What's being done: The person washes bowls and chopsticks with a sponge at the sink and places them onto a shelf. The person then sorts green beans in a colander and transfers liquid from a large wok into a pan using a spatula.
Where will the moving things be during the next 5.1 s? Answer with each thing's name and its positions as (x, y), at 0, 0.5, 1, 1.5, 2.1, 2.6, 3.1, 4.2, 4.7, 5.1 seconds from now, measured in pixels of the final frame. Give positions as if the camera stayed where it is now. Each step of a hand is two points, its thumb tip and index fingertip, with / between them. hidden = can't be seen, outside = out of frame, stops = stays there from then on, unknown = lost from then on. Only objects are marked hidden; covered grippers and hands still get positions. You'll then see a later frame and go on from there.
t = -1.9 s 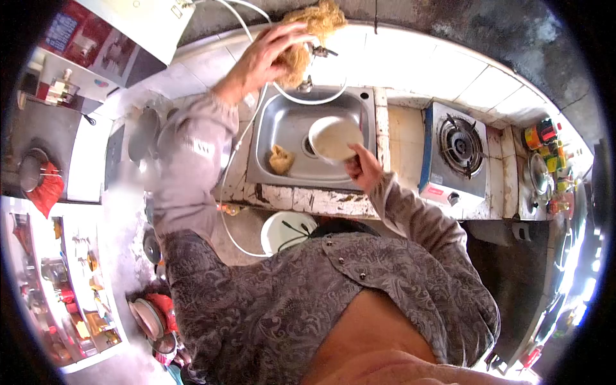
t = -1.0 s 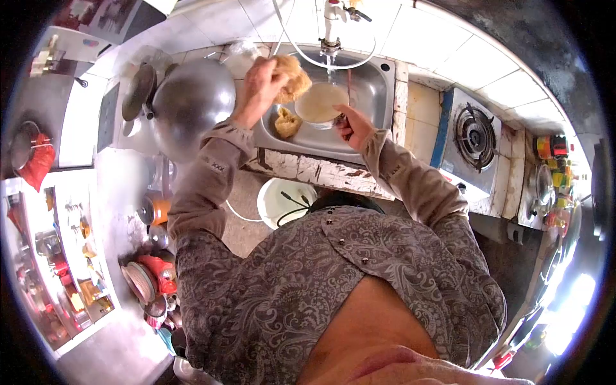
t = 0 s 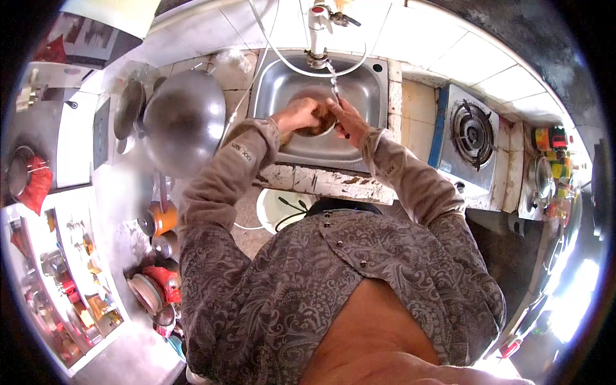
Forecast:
small white ceramic bowl: (312, 115) (320, 108) (329, 111) (327, 108) (336, 125) (342, 131) (332, 122) (333, 120) (327, 124) (336, 125)
pair of reddish-brown chopsticks: (339, 98) (341, 77) (346, 86) (355, 89) (365, 93) (370, 99) (358, 98) (357, 90) (348, 96) (356, 98)
tan fibrous loofah scrubber: (320, 115) (334, 101) (331, 96) (341, 93) (352, 110) (354, 110) (345, 120) (352, 113) (335, 104) (315, 110)
left hand: (314, 121)/(319, 117) (333, 115)/(336, 109) (326, 100)/(329, 96) (340, 97)/(343, 92) (335, 121)/(349, 110) (351, 111)/(359, 112) (342, 132)/(344, 126) (349, 121)/(349, 119) (336, 118)/(337, 108) (317, 130)/(319, 118)
right hand: (328, 101)/(328, 107) (335, 101)/(333, 104) (341, 110)/(341, 111) (330, 110)/(335, 97) (351, 107)/(345, 112) (359, 111)/(354, 116) (351, 111)/(351, 102) (352, 110)/(348, 115) (348, 112)/(344, 119) (348, 120)/(350, 116)

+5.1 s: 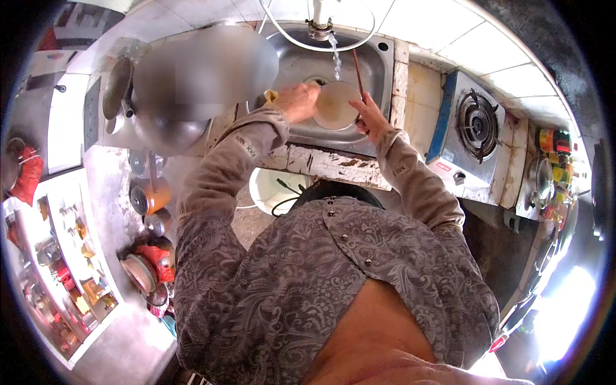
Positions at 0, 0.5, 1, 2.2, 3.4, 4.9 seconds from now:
small white ceramic bowl: (336, 105) (335, 98) (325, 95) (335, 115) (346, 119) (346, 119)
pair of reddish-brown chopsticks: (359, 78) (368, 77) (346, 70) (350, 91) (337, 84) (353, 84)
tan fibrous loofah scrubber: (314, 89) (319, 80) (319, 73) (302, 94) (292, 68) (288, 57)
left hand: (316, 111)/(317, 98) (317, 86)/(312, 84) (312, 77)/(311, 66) (294, 97)/(289, 98) (299, 74)/(300, 74) (299, 63)/(298, 61)
right hand: (350, 100)/(351, 97) (351, 100)/(356, 89) (341, 91)/(344, 86) (347, 109)/(352, 108) (355, 109)/(357, 108) (376, 111)/(377, 107)

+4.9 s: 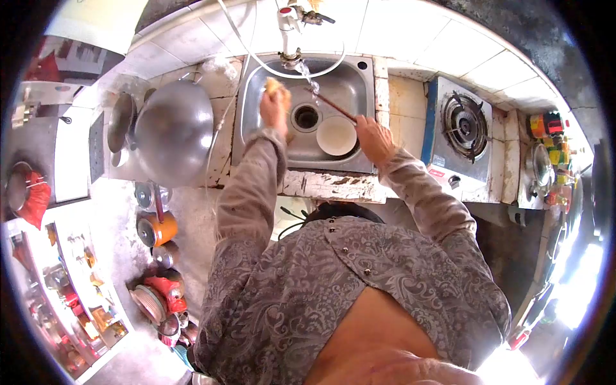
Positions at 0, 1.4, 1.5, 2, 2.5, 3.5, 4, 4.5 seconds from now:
pair of reddish-brown chopsticks: (334, 106) (321, 111) (328, 94) (326, 112) (316, 122) (318, 126) hidden hidden
tan fibrous loofah scrubber: (273, 88) (297, 126) (299, 125) (309, 120) stops
left hand: (284, 92)/(283, 90) (303, 114)/(299, 118) (324, 118)/(327, 128) (322, 131)/(326, 142) (309, 143)/(316, 152) (313, 147)/(316, 148) (294, 135)/(297, 139) (429, 237)/(431, 240)
right hand: (358, 127)/(359, 124) (316, 92)/(314, 94) (318, 87)/(315, 89) (325, 88)/(319, 92) (317, 91)/(315, 98) (341, 47)/(340, 36) (380, 152)/(394, 130) (464, 294)/(462, 289)

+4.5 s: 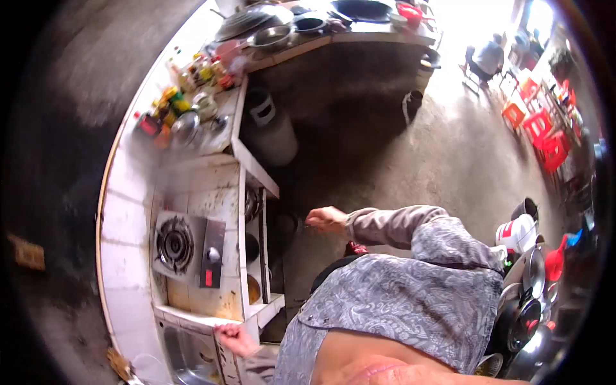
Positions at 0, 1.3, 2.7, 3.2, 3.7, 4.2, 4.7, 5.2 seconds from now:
white bowl with blue pattern: hidden (397, 17) (334, 184) (248, 314) (200, 347) (179, 360) (176, 357) (183, 365)
pair of reddish-brown chopsticks: hidden (350, 11) (416, 141) (226, 357) (188, 382) (168, 384) outside outside
yellow crumpled sponge: (215, 374) (215, 374) (215, 374) (215, 374) (215, 374) (215, 374) (211, 366) (186, 357)
left hand: (216, 327)/(217, 326) (324, 70)/(329, 67) (364, 226)/(366, 217) (270, 344)/(271, 339) (211, 367)/(212, 367) (201, 372)/(201, 372) (205, 368)/(203, 366) (185, 355)/(182, 353)
right hand: (308, 221)/(307, 222) (407, 20)/(407, 26) (320, 171)/(319, 189) (234, 301)/(243, 314) (193, 335)/(199, 334) (179, 351)/(183, 350) (176, 351)/(178, 347) (176, 357)/(179, 353)

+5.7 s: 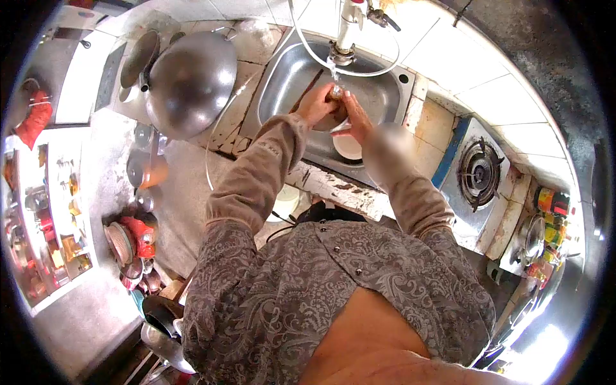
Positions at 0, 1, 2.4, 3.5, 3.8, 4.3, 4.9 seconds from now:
white bowl with blue pattern: (327, 108) (321, 115) (329, 112) (329, 110) (352, 96) (334, 110) (327, 126)
yellow crumpled sponge: (334, 94) (330, 99) (324, 98) (341, 125) (295, 96) (329, 123) (337, 109)
left hand: (337, 100)/(339, 90) (330, 110)/(328, 95) (323, 95)/(319, 88) (337, 124)/(336, 116) (302, 100)/(294, 92) (329, 126)/(334, 119) (342, 114)/(341, 102)
right hand: (347, 93)/(336, 93) (340, 100)/(334, 95) (341, 103)/(337, 89) (341, 101)/(347, 87) (355, 91)/(368, 77) (344, 101)/(350, 89) (344, 109)/(339, 102)

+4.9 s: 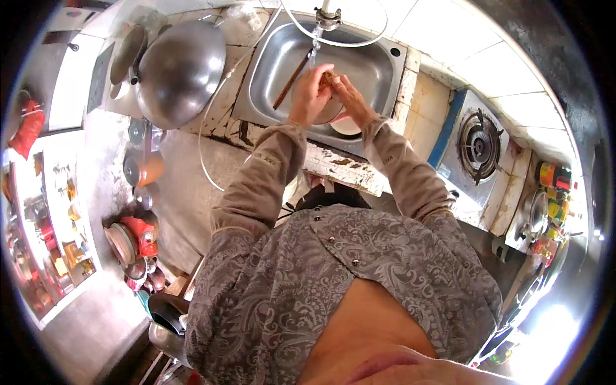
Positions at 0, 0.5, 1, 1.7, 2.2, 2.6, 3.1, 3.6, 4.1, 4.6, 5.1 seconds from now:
small white ceramic bowl: (346, 122) (346, 122) (346, 122) (346, 122) (346, 122) (346, 122) (346, 122) (346, 122) (335, 112) (302, 67) (349, 73)
white bowl with blue pattern: (320, 98) (322, 81) (308, 80) (325, 96) (336, 84) (330, 86) (342, 75) (327, 82) (302, 52) (255, 78) (301, 79)
yellow crumpled sponge: (328, 79) (306, 95) (324, 91) (314, 89) (307, 87) (301, 71) (302, 112) (279, 107) stops
left hand: (334, 84)/(331, 73) (307, 86)/(306, 84) (325, 95)/(326, 84) (329, 69)/(328, 62) (314, 98)/(316, 92) (302, 69)/(304, 63) (302, 103)/(307, 97) (317, 88)/(319, 86) (278, 54)/(275, 37) (257, 94)/(256, 86) (306, 92)/(312, 90)
right hand: (336, 79)/(330, 74) (335, 77)/(340, 63) (326, 70)/(329, 65) (321, 105)/(313, 107) (328, 98)/(327, 101) (335, 104)/(333, 102) (343, 93)/(339, 91) (352, 84)/(355, 67) (355, 105)/(349, 98) (319, 75)/(331, 54) (348, 76)/(375, 57)

